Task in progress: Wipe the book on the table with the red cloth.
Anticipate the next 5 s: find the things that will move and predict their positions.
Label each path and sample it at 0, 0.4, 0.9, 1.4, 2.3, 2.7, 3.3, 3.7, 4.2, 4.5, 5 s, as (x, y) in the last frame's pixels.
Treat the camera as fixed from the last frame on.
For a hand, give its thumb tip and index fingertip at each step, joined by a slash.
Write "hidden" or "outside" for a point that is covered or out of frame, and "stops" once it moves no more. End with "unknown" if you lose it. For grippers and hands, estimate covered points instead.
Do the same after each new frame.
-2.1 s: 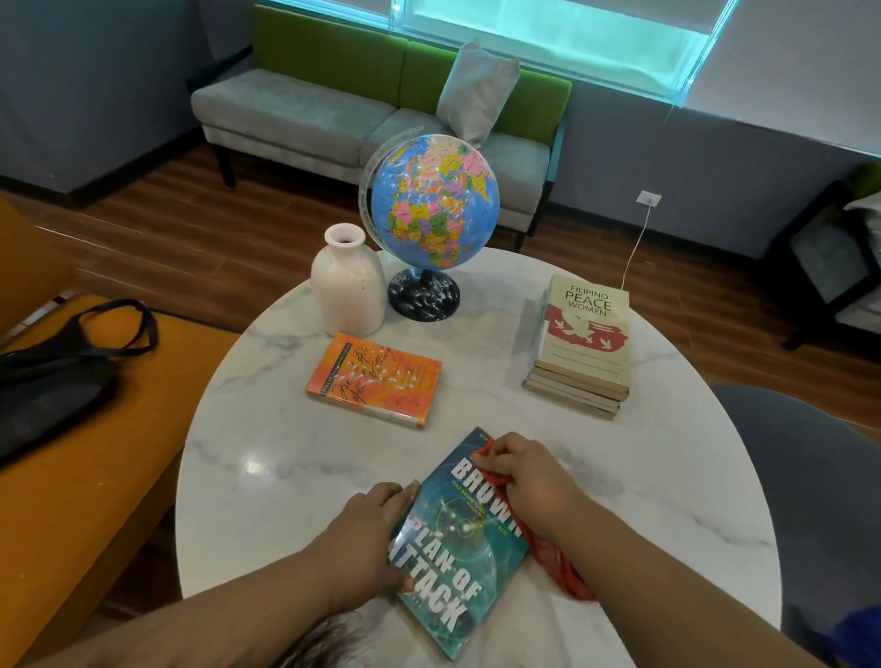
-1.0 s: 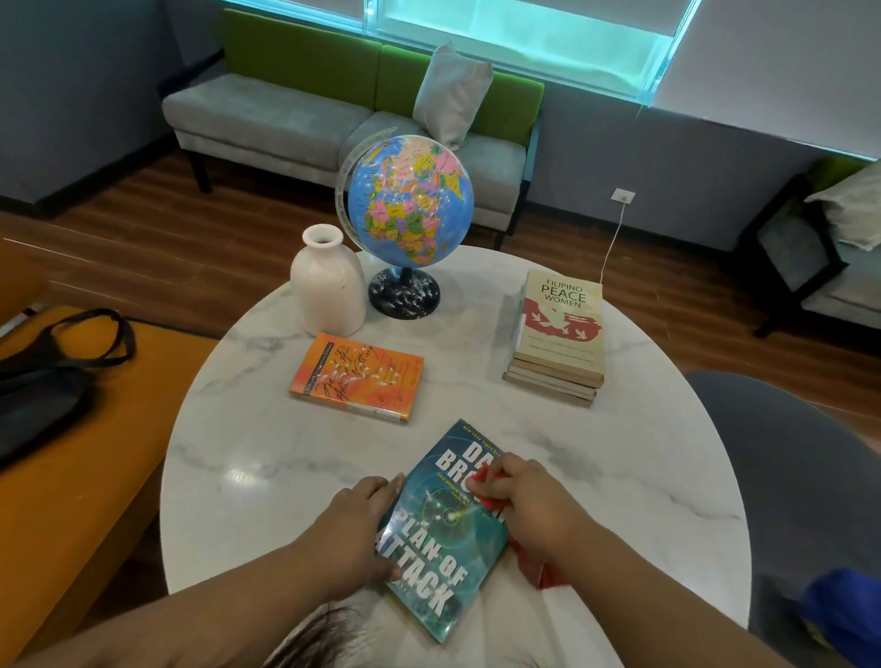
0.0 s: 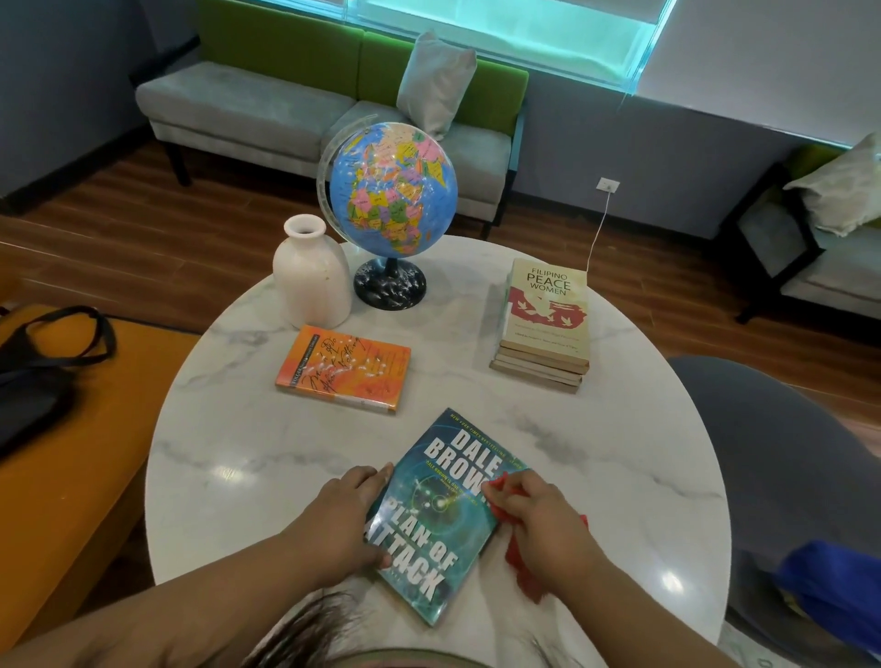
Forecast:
red cloth: (520, 551) (563, 539) (560, 536) (560, 539) (536, 556) (536, 558) (531, 569) (531, 568) (531, 567) (527, 569) (523, 573)
left hand: (398, 553)/(391, 450) (399, 555)/(391, 451) (400, 552)/(391, 451) (399, 553)/(390, 451) (379, 557)/(383, 461) (380, 553)/(383, 458) (378, 557)/(381, 459) (379, 554)/(381, 459) (378, 550)/(382, 461) (369, 539)/(380, 465) (372, 537)/(381, 465)
right hand: (484, 524)/(479, 513) (490, 545)/(465, 528) (474, 548)/(447, 523) (481, 530)/(453, 513) (443, 589)/(405, 572) (455, 618)/(422, 598) (423, 619)/(400, 598) (436, 590)/(399, 561) (416, 568)/(397, 545) (391, 573)/(370, 547) (409, 596)/(381, 577)

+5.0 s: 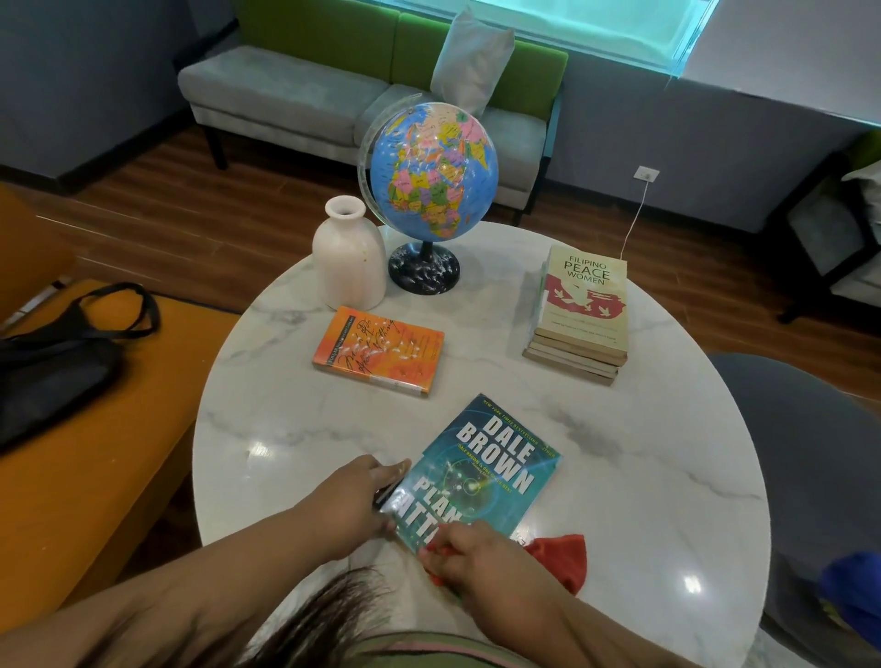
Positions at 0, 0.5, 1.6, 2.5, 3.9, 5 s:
red cloth: (553, 559) (568, 552) (517, 570) (531, 549) (545, 544) (562, 505)
right hand: (439, 573)/(412, 553) (459, 528)/(454, 527) (497, 533)/(469, 518) (509, 492)/(487, 455) (530, 463)/(519, 409) (475, 497)/(441, 445)

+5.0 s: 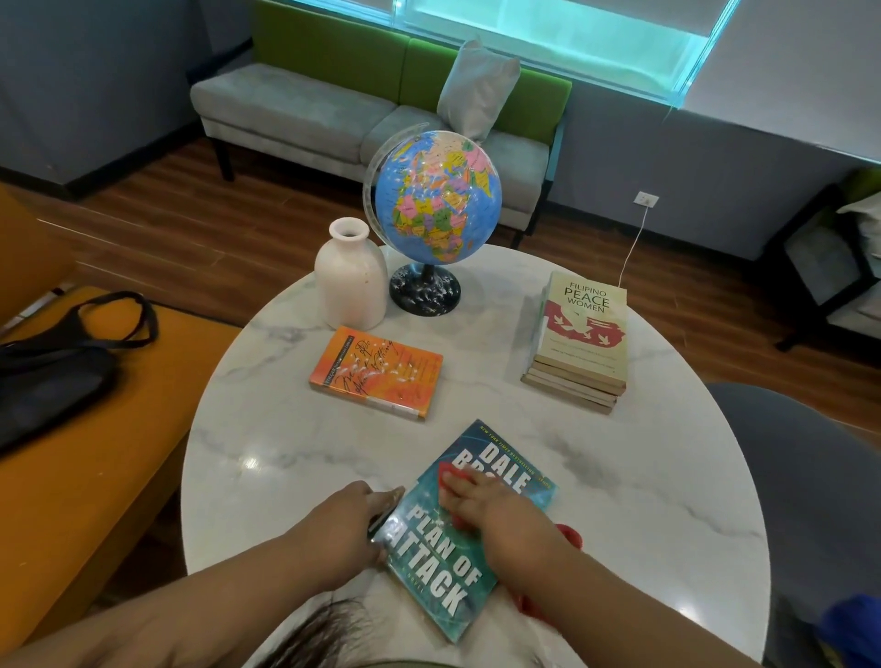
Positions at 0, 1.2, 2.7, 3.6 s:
red cloth: (557, 539) (573, 562) (549, 551) (542, 554)
left hand: (400, 536)/(411, 471) (400, 543)/(414, 482) (390, 550)/(386, 497) (373, 548)/(372, 534)
right hand: (469, 527)/(437, 471) (496, 545)/(463, 491) (459, 547)/(414, 489) (447, 548)/(391, 499)

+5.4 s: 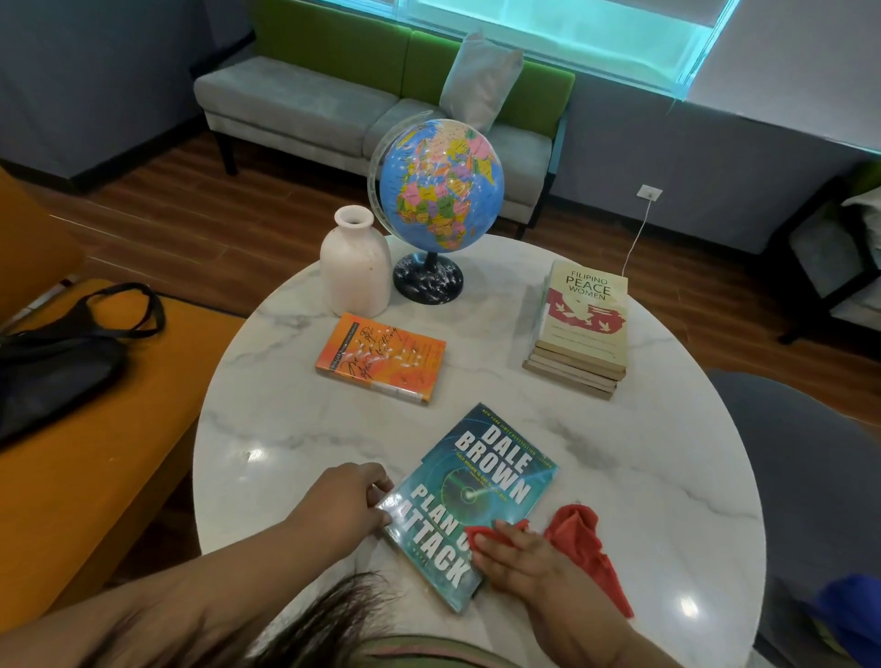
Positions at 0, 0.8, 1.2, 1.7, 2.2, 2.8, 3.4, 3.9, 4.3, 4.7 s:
teal Dale Brown paperback book: (467, 500) (466, 499) (466, 499) (466, 496) (467, 498) (467, 499) (473, 501) (498, 449) (498, 453) (474, 463)
red cloth: (574, 540) (565, 502) (557, 535) (551, 521) (552, 517) (558, 548) (590, 536) (542, 497) (541, 491) (519, 522)
left hand: (389, 514)/(393, 490) (387, 514)/(399, 480) (386, 513)/(398, 479) (388, 512)/(386, 505) (388, 510)/(390, 492) (389, 514)/(387, 497) (421, 536)/(401, 500) (434, 470)/(441, 455) (425, 470)/(433, 453) (433, 462)/(433, 445)
right hand: (505, 577)/(464, 544) (502, 515)/(463, 475) (443, 572)/(408, 542) (424, 537)/(392, 504) (431, 507)/(397, 472) (476, 573)/(435, 542) (506, 501)/(483, 450) (455, 475)/(422, 434) (455, 498)/(423, 441) (522, 420)/(495, 377)

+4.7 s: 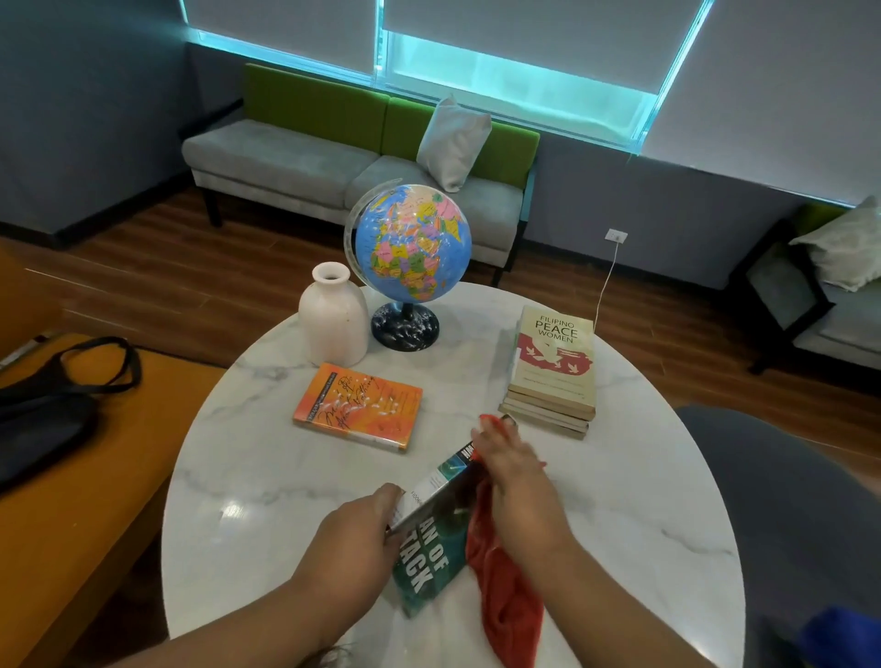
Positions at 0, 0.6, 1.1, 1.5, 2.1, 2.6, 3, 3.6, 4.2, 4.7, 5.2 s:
teal Dale Brown paperback book: (447, 512) (477, 449) (565, 348) (571, 336) (561, 345) stops
red cloth: (496, 572) (530, 558) (580, 505) (587, 470) (582, 476) (592, 444) (550, 470) (512, 511) (537, 511) (556, 535) (541, 558)
orange paperback book: (358, 406) (358, 406) (358, 406) (358, 406) (358, 406) (358, 406) (358, 406) (358, 406) (373, 418) (449, 524) (454, 539)
left hand: (407, 513)/(408, 495) (413, 483)/(418, 461) (518, 378)/(516, 363) (525, 360)/(527, 357) (515, 370)/(515, 370) (590, 476)/(566, 404) (519, 452)/(525, 447) (380, 427)/(381, 413) (349, 427)/(320, 394) (421, 535)/(396, 479) (424, 550)/(404, 482)
right hand: (495, 466)/(468, 423) (552, 457)/(540, 464) (585, 401)/(585, 383) (596, 368)/(591, 359) (587, 374)/(585, 370) (603, 348)/(596, 343) (573, 445)/(569, 418) (508, 508)/(506, 486) (560, 507)/(535, 480) (570, 535)/(547, 510) (527, 569)/(540, 519)

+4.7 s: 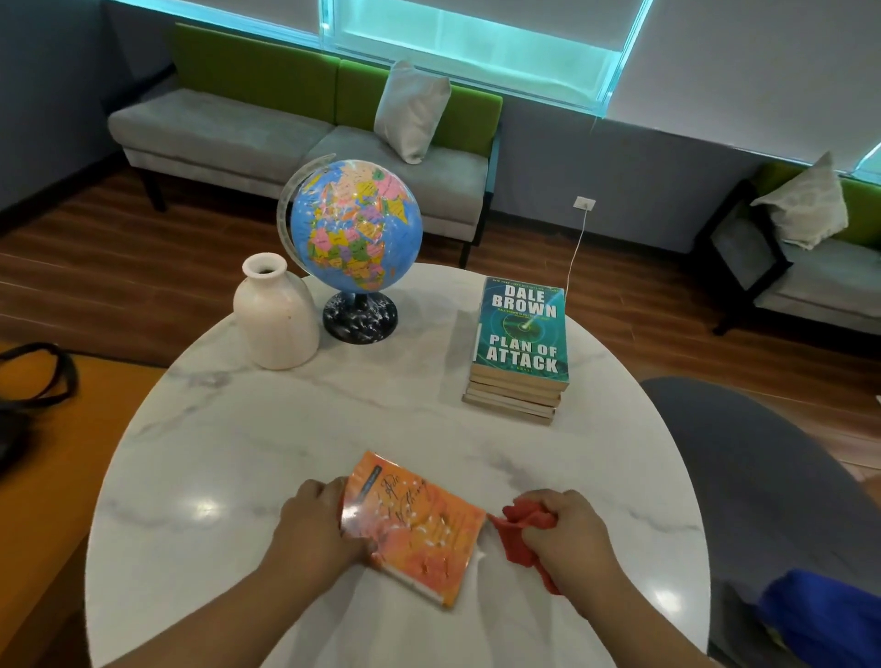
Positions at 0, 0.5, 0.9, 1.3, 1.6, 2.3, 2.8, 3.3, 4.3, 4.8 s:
red cloth: (520, 534) (508, 556) (496, 560) (485, 558) (468, 556) (467, 543) (470, 540) (467, 554) (476, 563) (464, 613)
right hand: (535, 533)/(510, 509) (493, 569)/(506, 514) (487, 557)/(479, 533) (483, 565)/(469, 545) (466, 559)/(449, 544) (468, 541)/(447, 529) (474, 531)/(453, 525) (469, 552)/(449, 546) (473, 558)/(451, 550) (459, 612)/(436, 601)

